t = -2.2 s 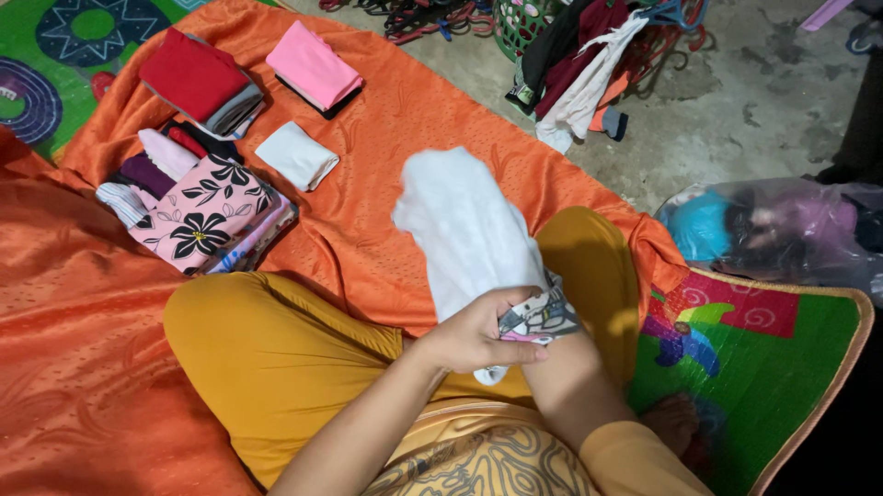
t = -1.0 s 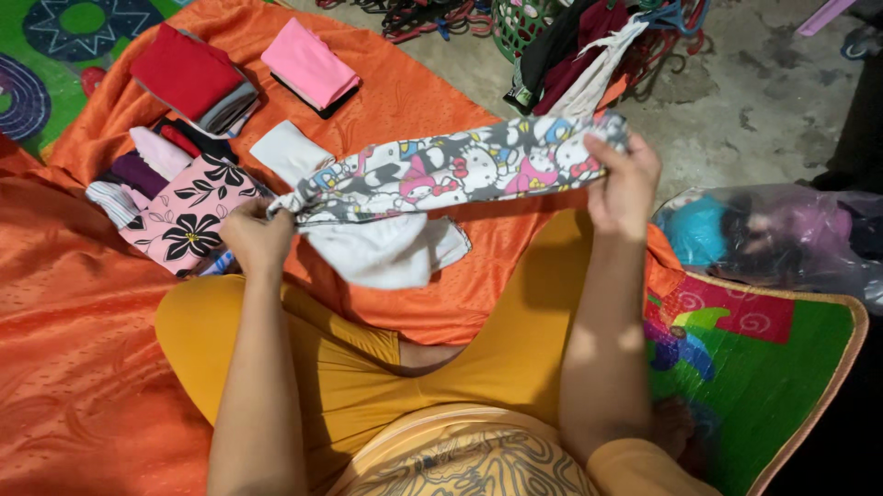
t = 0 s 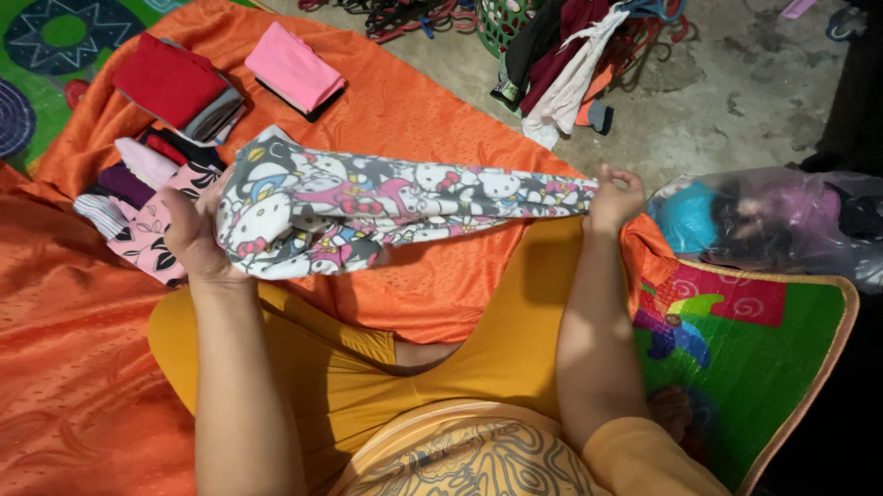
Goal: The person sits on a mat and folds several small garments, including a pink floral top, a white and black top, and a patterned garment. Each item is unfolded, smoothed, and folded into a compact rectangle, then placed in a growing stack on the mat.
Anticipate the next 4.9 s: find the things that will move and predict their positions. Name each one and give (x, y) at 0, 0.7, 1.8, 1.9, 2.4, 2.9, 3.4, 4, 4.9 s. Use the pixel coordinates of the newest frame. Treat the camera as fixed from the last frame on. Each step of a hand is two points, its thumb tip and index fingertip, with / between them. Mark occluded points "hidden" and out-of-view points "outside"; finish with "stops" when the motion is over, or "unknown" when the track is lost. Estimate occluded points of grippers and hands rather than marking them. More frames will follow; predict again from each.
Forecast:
cartoon-print children's pants: (379, 201) (445, 213) (466, 248) (453, 240) (402, 181) (486, 60) (415, 154) (385, 208) (390, 204)
left hand: (180, 190)/(261, 147) (484, 255)/(478, 196) (455, 237)/(481, 238) (415, 197)/(434, 199) (254, 151)/(275, 150) outside (283, 140)/(220, 65) (327, 251)/(302, 229) (298, 236)/(285, 242)
right hand: (599, 165)/(609, 172) (423, 209)/(414, 199) (426, 203)/(406, 195) (418, 212)/(401, 199) (576, 125)/(579, 104) (746, 40)/(769, 27) (647, 69)/(653, 51) (473, 290)/(464, 275) (501, 227)/(492, 199)

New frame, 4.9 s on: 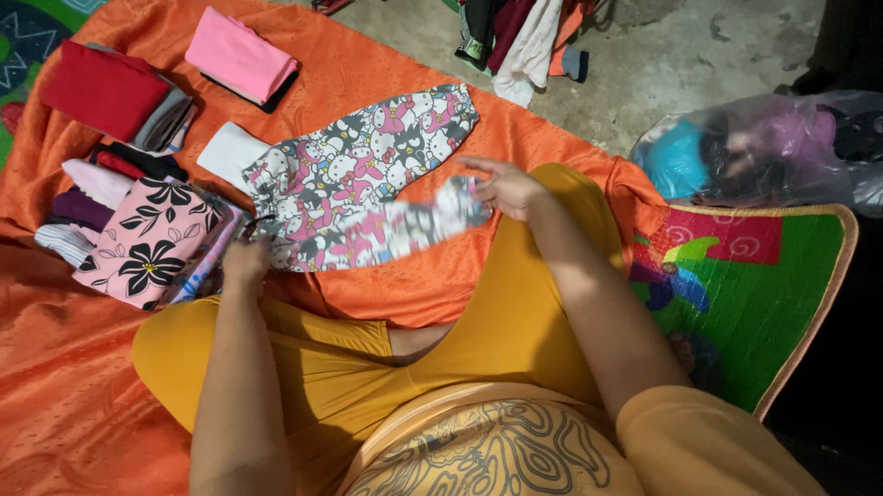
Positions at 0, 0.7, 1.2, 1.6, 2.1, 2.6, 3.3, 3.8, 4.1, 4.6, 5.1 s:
cartoon-print children's pants: (359, 186) (356, 185) (359, 183) (369, 153) (363, 162) (365, 156) (373, 174) (376, 175) (376, 178) (371, 173) (367, 157)
left hand: (268, 235)/(257, 242) (257, 240)/(238, 232) (259, 271)/(267, 243) (244, 187)/(238, 181) (283, 208)/(271, 189) (392, 174)/(388, 166) (362, 186)/(358, 193) (315, 197)/(287, 179) (283, 220)/(270, 190) (270, 202)/(280, 180) (284, 235)/(289, 223)
right hand: (478, 194)/(465, 165) (489, 195)/(486, 137) (505, 190)/(501, 185) (501, 66)/(496, 59) (453, 112)/(462, 103) (455, 87)/(453, 75) (461, 105)/(459, 120) (449, 100)/(452, 103) (460, 115)/(454, 105) (446, 110)/(451, 108) (521, 100)/(514, 102)

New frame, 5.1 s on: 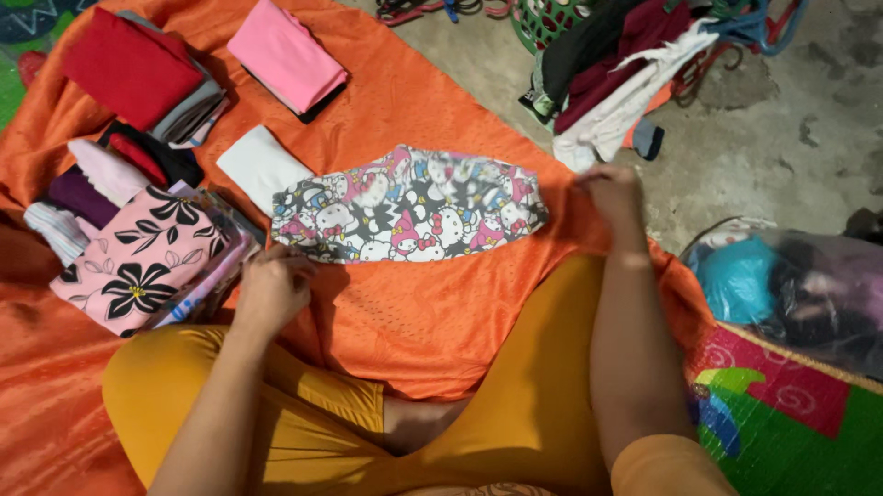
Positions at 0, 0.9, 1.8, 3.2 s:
cartoon-print children's pants: (408, 208) (421, 208) (416, 207) (398, 232)
left hand: (302, 281)/(310, 267) (312, 239)/(293, 225) (342, 257)/(306, 233) (350, 215)/(352, 192)
right hand: (589, 177)/(580, 177) (555, 179)/(560, 182) (529, 153)/(526, 146) (473, 163)/(459, 121)

